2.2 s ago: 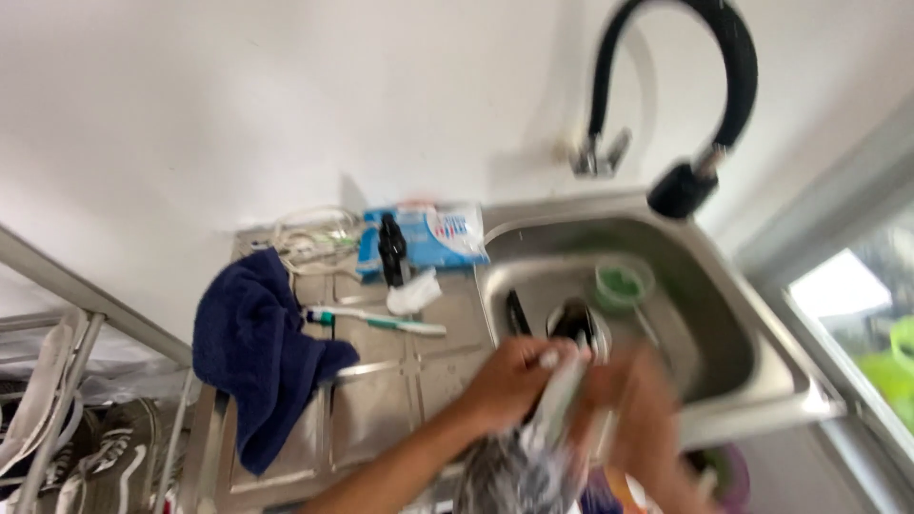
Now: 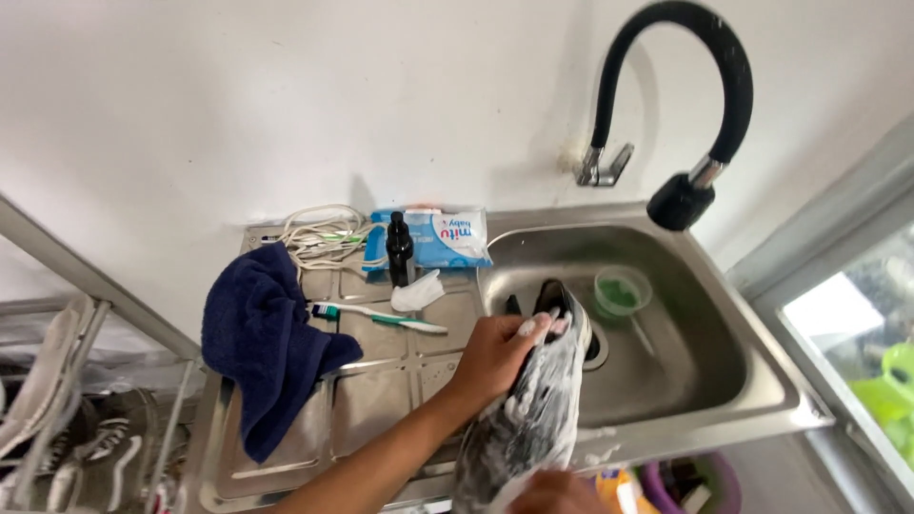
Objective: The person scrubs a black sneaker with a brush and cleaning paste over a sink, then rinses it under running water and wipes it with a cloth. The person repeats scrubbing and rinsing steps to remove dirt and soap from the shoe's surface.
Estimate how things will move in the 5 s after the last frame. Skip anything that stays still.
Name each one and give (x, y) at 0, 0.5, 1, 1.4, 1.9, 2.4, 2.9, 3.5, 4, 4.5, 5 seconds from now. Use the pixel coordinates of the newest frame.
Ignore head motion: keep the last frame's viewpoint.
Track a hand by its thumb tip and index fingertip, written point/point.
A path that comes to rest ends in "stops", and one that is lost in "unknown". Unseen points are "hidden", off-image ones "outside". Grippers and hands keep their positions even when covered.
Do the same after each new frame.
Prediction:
black sneaker: (531, 407) (520, 442) (500, 433) (477, 443) (490, 425) (482, 427) (469, 423) (492, 401) (609, 466) (739, 447) (638, 318)
pale green scrub brush: hidden (575, 429) (664, 396) (649, 380) (647, 384) (598, 382) (565, 401) (643, 383) (712, 451) (790, 389) (733, 307)
left hand: (548, 324)/(533, 362) (569, 361)/(540, 385) (567, 401)/(563, 413) (560, 390)/(533, 402) (552, 382)/(585, 380) (542, 368)/(567, 365) (537, 354)/(560, 359) (547, 338)/(573, 337) (593, 424)/(648, 419) (720, 471)/(723, 416) (580, 315)/(604, 296)

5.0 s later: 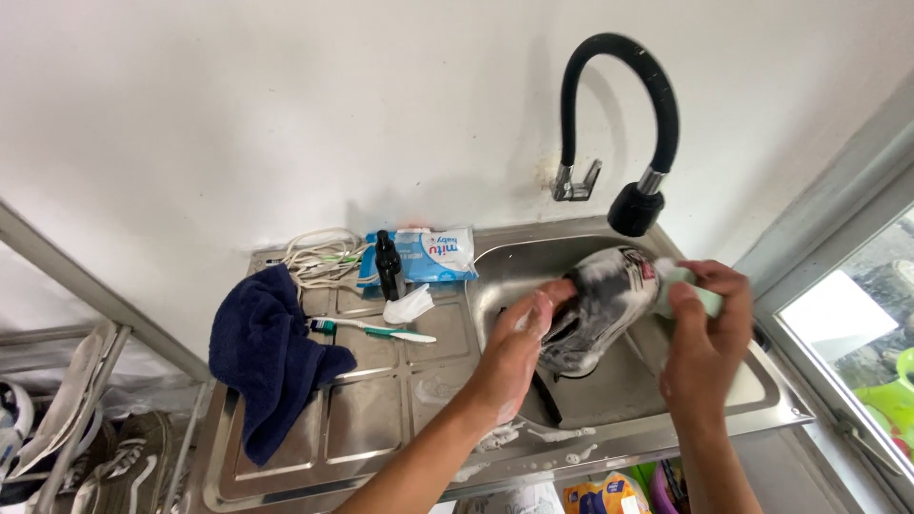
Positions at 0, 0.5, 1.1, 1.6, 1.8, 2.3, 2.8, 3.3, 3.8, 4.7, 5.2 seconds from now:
black sneaker: (597, 307) (568, 330) (546, 347) (567, 335) (573, 345) (591, 362) (546, 409) (552, 408) (551, 401) (547, 400) (517, 392)
pale green scrub brush: (685, 293) (653, 306) (596, 368) (583, 375) (602, 373) (680, 385) (627, 484) (591, 491) (573, 472) (581, 451) (614, 359)
left hand: (541, 306)/(570, 290) (581, 365)/(603, 343) (546, 366)/(606, 353) (529, 351)/(577, 324) (528, 345)/(581, 324) (529, 363)/(575, 385) outside/(500, 470) (531, 508)/(527, 482) outside/(545, 492) (500, 512)/(492, 506) (506, 494)/(467, 451)
right hand: (678, 290)/(692, 286) (627, 329)/(658, 317) (600, 390)/(634, 351) (568, 396)/(603, 367) (604, 377)/(621, 369) (695, 372)/(692, 385) (627, 495)/outside outside (585, 458)/(602, 456) (563, 451)/(595, 453) (611, 345)/(619, 361)

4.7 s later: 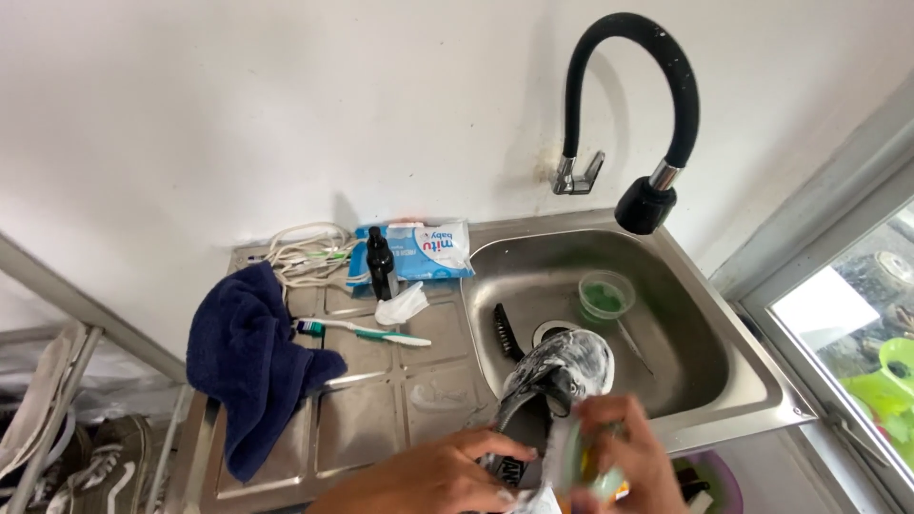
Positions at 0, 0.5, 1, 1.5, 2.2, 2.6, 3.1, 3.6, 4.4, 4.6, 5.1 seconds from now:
black sneaker: (550, 407) (518, 399) (533, 382) (570, 287) (560, 298) (577, 313) (564, 288) (585, 276) (611, 290) (608, 297) (601, 307)
pale green scrub brush: (586, 460) (617, 361) (632, 359) (598, 384) (617, 396) stops
left hand: outside (509, 510)/(465, 463) (498, 405)/(500, 405) (551, 307)/(543, 299) (545, 330)/(535, 328) (551, 352)/(544, 349) (551, 309)/(536, 297) (584, 303)/(575, 293) (636, 243)/(632, 243) (609, 245)/(612, 239) (618, 278)/(598, 243)
right hand: (567, 460)/(599, 460) (613, 346)/(621, 361) (632, 353)/(629, 348) (591, 404)/(606, 397) (628, 111)/(579, 160) (632, 231)/(591, 226) (585, 215)/(598, 230) (618, 231)/(618, 223) (658, 230)/(620, 252) (651, 226)/(609, 249) (629, 237)/(614, 253)

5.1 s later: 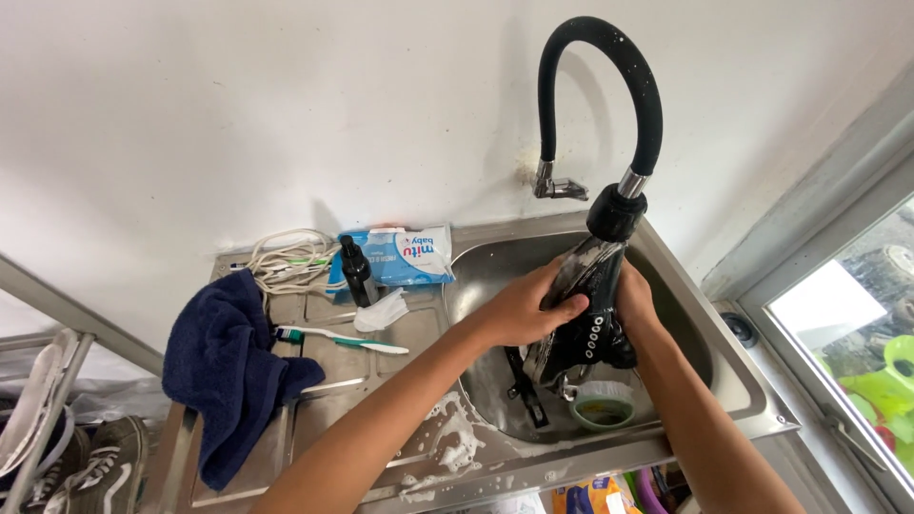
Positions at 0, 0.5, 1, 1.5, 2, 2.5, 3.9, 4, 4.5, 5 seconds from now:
black sneaker: (583, 317) (549, 286) (549, 279) (517, 271) (510, 269) (521, 284) (569, 287) (573, 287) (592, 294) (571, 319)
left hand: (591, 292)/(576, 254) (548, 242)/(532, 236) (572, 284)/(524, 263) (523, 266)/(500, 272) (522, 276)/(494, 267) (544, 293)/(501, 276) (592, 281)/(546, 277) (596, 270)/(552, 273) (598, 238)/(575, 255) (586, 245)/(582, 252)
right hand: (614, 244)/(600, 260) (561, 265)/(571, 255) (566, 272)/(576, 243) (604, 287)/(597, 279) (570, 292)/(591, 307) (573, 284)/(593, 293) (598, 239)/(589, 242) (610, 233)/(587, 256) (625, 222)/(593, 249) (586, 247)/(581, 249)

